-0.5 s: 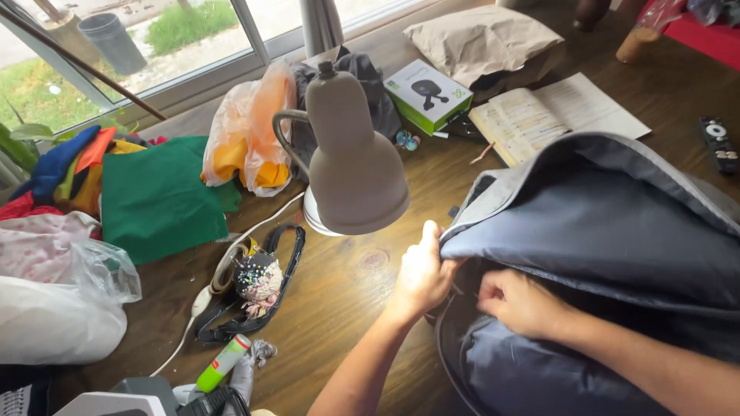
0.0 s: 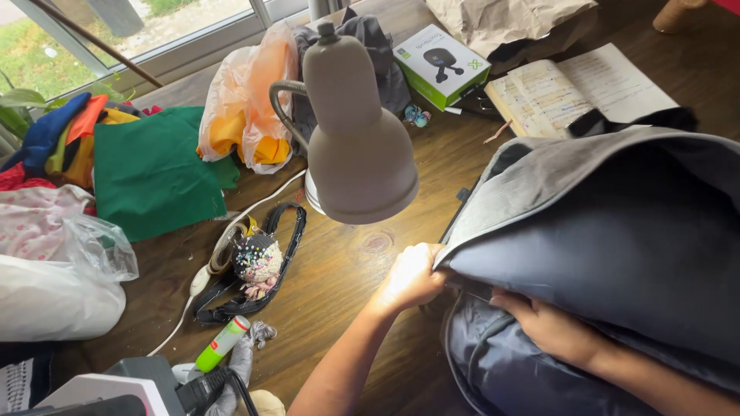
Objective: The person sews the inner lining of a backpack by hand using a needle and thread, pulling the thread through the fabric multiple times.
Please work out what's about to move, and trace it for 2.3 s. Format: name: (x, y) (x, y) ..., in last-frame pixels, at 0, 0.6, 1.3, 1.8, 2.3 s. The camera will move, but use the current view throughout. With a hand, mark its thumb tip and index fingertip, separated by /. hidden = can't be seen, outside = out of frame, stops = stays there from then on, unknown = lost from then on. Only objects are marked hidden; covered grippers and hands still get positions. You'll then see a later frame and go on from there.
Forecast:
gray backpack with blue lining: (601, 272) (600, 280) (597, 280) (598, 275) (585, 237)
left hand: (443, 272)/(436, 274) (456, 273)/(457, 285) (464, 279)/(456, 296) (462, 279)/(449, 292) (464, 246)/(468, 252)
right hand: (491, 294)/(491, 290) (507, 330)/(504, 337) (494, 308)/(501, 291) (490, 300)/(489, 296) (485, 283)/(489, 277)

